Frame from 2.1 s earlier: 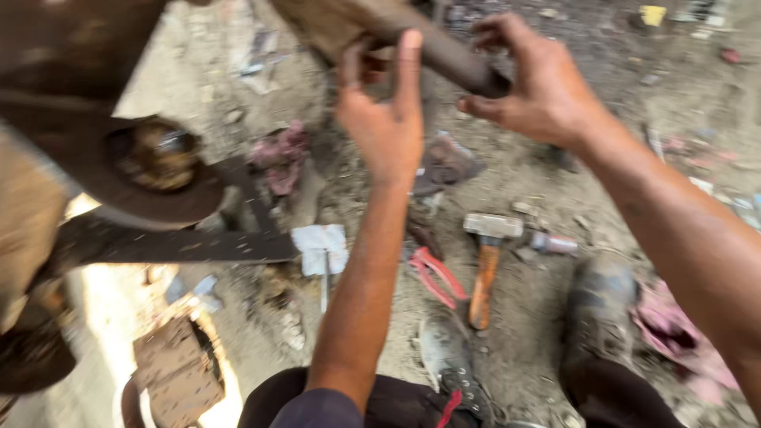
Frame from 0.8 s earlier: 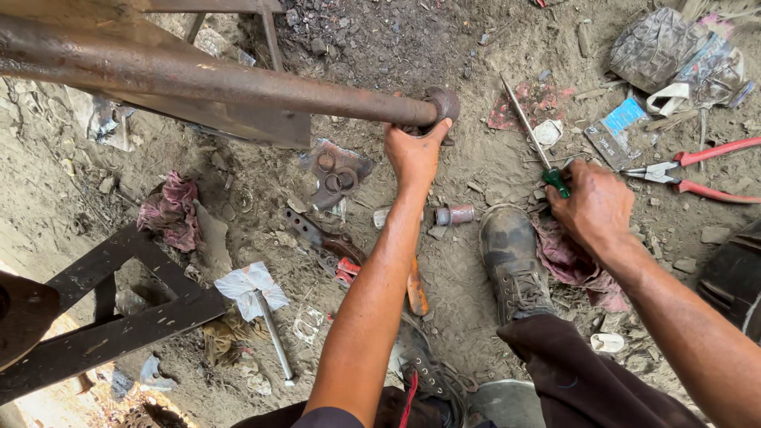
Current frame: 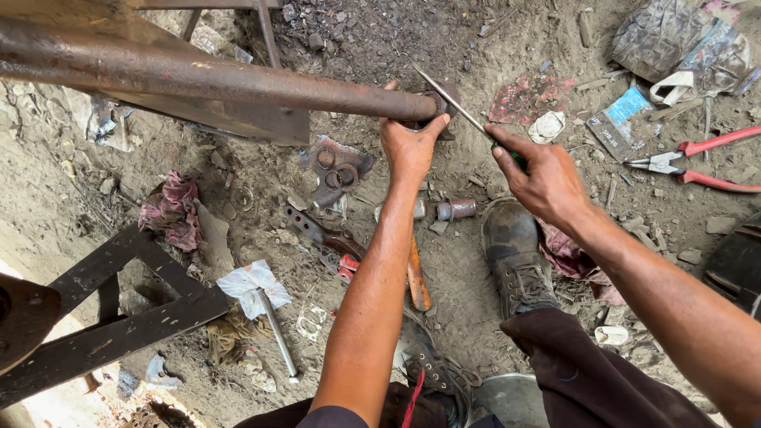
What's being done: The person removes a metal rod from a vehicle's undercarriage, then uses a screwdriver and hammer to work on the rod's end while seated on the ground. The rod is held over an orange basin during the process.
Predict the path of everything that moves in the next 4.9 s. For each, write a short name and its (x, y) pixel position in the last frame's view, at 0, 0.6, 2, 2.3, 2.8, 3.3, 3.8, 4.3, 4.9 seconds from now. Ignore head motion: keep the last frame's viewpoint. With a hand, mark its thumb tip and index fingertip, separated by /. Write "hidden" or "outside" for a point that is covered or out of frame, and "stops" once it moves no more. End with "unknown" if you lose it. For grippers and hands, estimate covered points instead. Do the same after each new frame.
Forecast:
rusty metal rod with cam end: (220, 78) (229, 80) (227, 82) (228, 83) (225, 84) (228, 91) (223, 94) (209, 95) (203, 95)
green-handled screwdriver: (478, 126) (479, 128) (488, 141) (490, 147) (504, 169) (505, 154) (504, 162) (507, 181) (501, 168)
left hand: (447, 119)/(393, 83) (446, 114)/(381, 95) (439, 126)/(381, 87) (438, 125)/(379, 90) (439, 127)/(380, 88) (438, 128)/(382, 81) (432, 127)/(364, 81) (282, 68)/(253, 47) (281, 61)/(276, 52)
right hand: (497, 153)/(489, 130) (495, 156)/(486, 129) (499, 165)/(491, 136) (509, 178)/(502, 152) (534, 180)/(514, 174) (520, 164)/(504, 171) (525, 171)/(508, 177) (522, 197)/(516, 190) (515, 181)/(510, 170)

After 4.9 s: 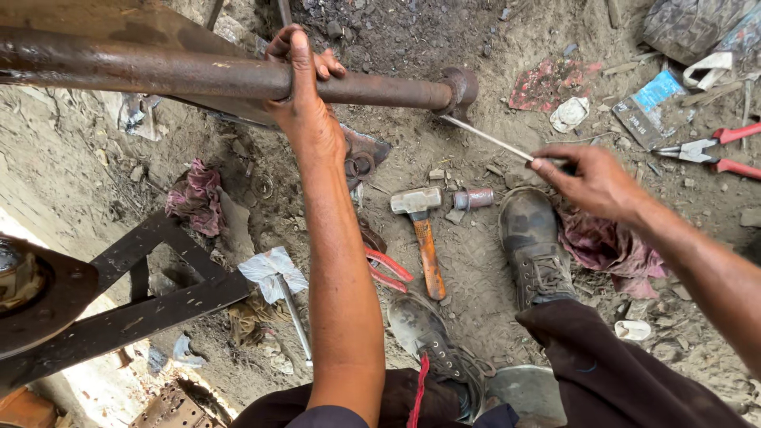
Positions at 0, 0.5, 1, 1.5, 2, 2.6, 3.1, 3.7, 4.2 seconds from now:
rusty metal rod with cam end: (226, 77) (231, 77) (229, 78) (229, 77) (226, 77) (225, 76) (231, 77) (219, 74) (204, 77)
green-handled screwdriver: (521, 155) (535, 157) (532, 151) (528, 135) (524, 132) (534, 146) (533, 130) (524, 146) (512, 144)
left hand: (300, 43)/(296, 35) (455, 114)/(418, 87) (457, 108)/(405, 69) (456, 109)/(405, 68) (455, 110)/(405, 68) (442, 100)/(422, 73) (435, 78)/(437, 82) (397, 87)/(363, 71) (238, 24)/(248, 40)
right hand: (535, 168)/(529, 158) (558, 170)/(551, 175) (550, 171)/(548, 168) (545, 153)/(542, 163) (546, 152)/(542, 164) (558, 165)/(558, 163) (547, 143)/(555, 140) (542, 164)/(540, 184) (514, 163)/(498, 177)

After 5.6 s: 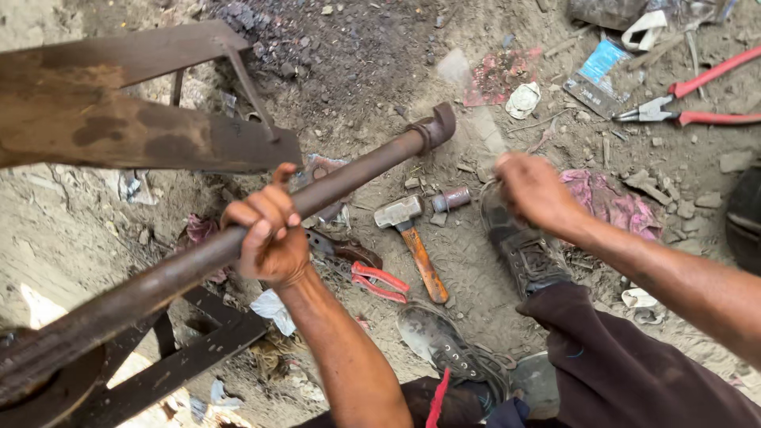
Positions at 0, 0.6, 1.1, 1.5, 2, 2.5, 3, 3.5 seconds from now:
rusty metal rod with cam end: (244, 235) (239, 251) (265, 253) (282, 252) (261, 255) (208, 322) (281, 313) (510, 184)
green-handled screwdriver: (493, 143) (490, 143) (583, 173) (622, 169) stops
stained pink rag: (609, 204) (609, 204) (609, 204) (609, 204) (554, 166) (471, 139) (486, 125) (486, 125)
left hand: (265, 223)/(262, 234) (251, 236)/(250, 250) (298, 219)/(289, 236) (329, 206)/(316, 226) (292, 211)/(285, 230) (210, 297)/(213, 314) (281, 308)/(287, 313) (379, 239)/(403, 170)
right hand: (504, 164)/(496, 183) (538, 154)/(534, 167) (605, 158)/(621, 143) (591, 234)/(614, 187) (605, 143)/(609, 157) (505, 129)/(520, 153) (474, 177)/(431, 195) (733, 5)/(755, 31)

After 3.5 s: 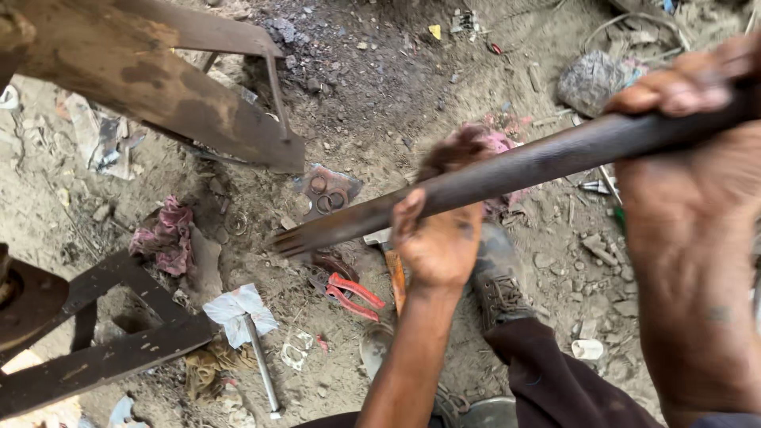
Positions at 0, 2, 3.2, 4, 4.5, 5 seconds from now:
rusty metal rod with cam end: (535, 164) hidden (429, 407) (406, 401) (419, 398) outside
green-handled screwdriver: (609, 184) (625, 217) outside outside outside outside
right hand: (698, 58)/(708, 81) (641, 231)/(642, 218) outside outside outside outside

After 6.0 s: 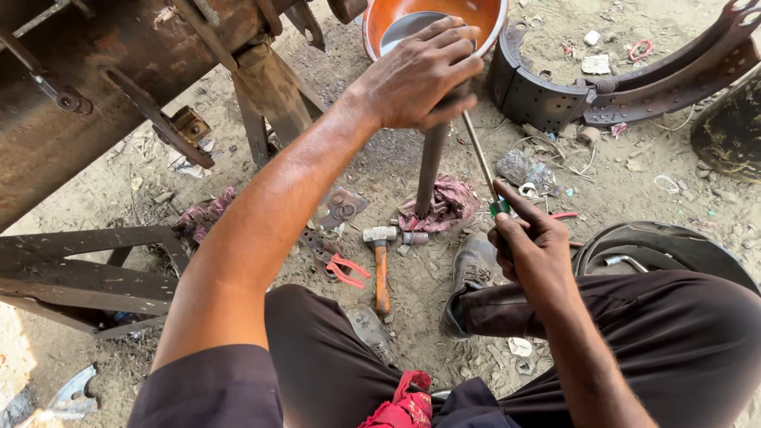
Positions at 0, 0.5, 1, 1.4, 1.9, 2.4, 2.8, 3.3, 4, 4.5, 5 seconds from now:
rusty metal rod with cam end: (433, 145) (427, 140) (427, 134) (417, 130) (409, 120) (415, 122) (423, 126) stops
green-handled screwdriver: (490, 184) (494, 180) (468, 179) (491, 136) (445, 157) (467, 155) (499, 110) (487, 128) (505, 164) (490, 129) (493, 135)
left hand: (469, 101)/(470, 69) (484, 110)/(436, 75) (491, 45)/(433, 59) (456, 11)/(396, 18) outside/(375, 20) (443, 4)/(416, 22) (452, 30)/(428, 43) (452, 32)/(433, 40) (460, 23)/(448, 25) (458, 26)/(445, 35) (460, 23)/(445, 33)
right hand: (501, 218)/(499, 185) (500, 229)/(506, 187) (462, 227)/(478, 184) (475, 189)/(497, 145) (431, 197)/(454, 156) (466, 189)/(467, 155) (501, 161)/(493, 129) (497, 158)/(487, 132) (528, 197)/(522, 168) (512, 161)/(495, 130) (515, 170)/(499, 139)

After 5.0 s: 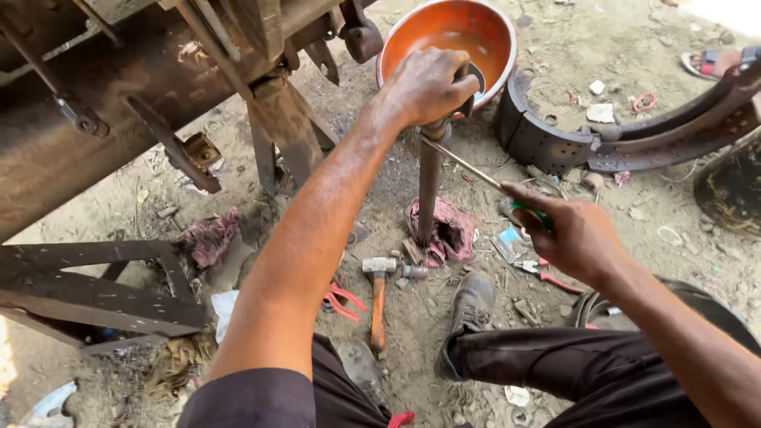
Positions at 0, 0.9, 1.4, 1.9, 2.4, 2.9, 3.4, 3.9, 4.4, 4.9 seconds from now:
green-handled screwdriver: (497, 185) (458, 198) (492, 195) (455, 198) (450, 198) (496, 176) (481, 203) (497, 203) (486, 181) (501, 220)
left hand: (469, 78)/(454, 85) (461, 85)/(442, 92) (452, 83)/(436, 90) (445, 80)/(428, 87) (445, 77)/(428, 81) (446, 62)/(425, 63) (455, 59)/(434, 56) (453, 60)/(434, 69) (459, 63)/(439, 71) (458, 64)/(440, 56)
right hand: (517, 222)/(503, 190) (474, 238)/(474, 205) (489, 234)/(489, 203) (468, 229)/(467, 199) (465, 226)/(462, 200) (491, 220)/(494, 184) (480, 236)/(486, 203) (522, 238)/(517, 208) (507, 218)/(494, 189) (515, 256)/(512, 223)

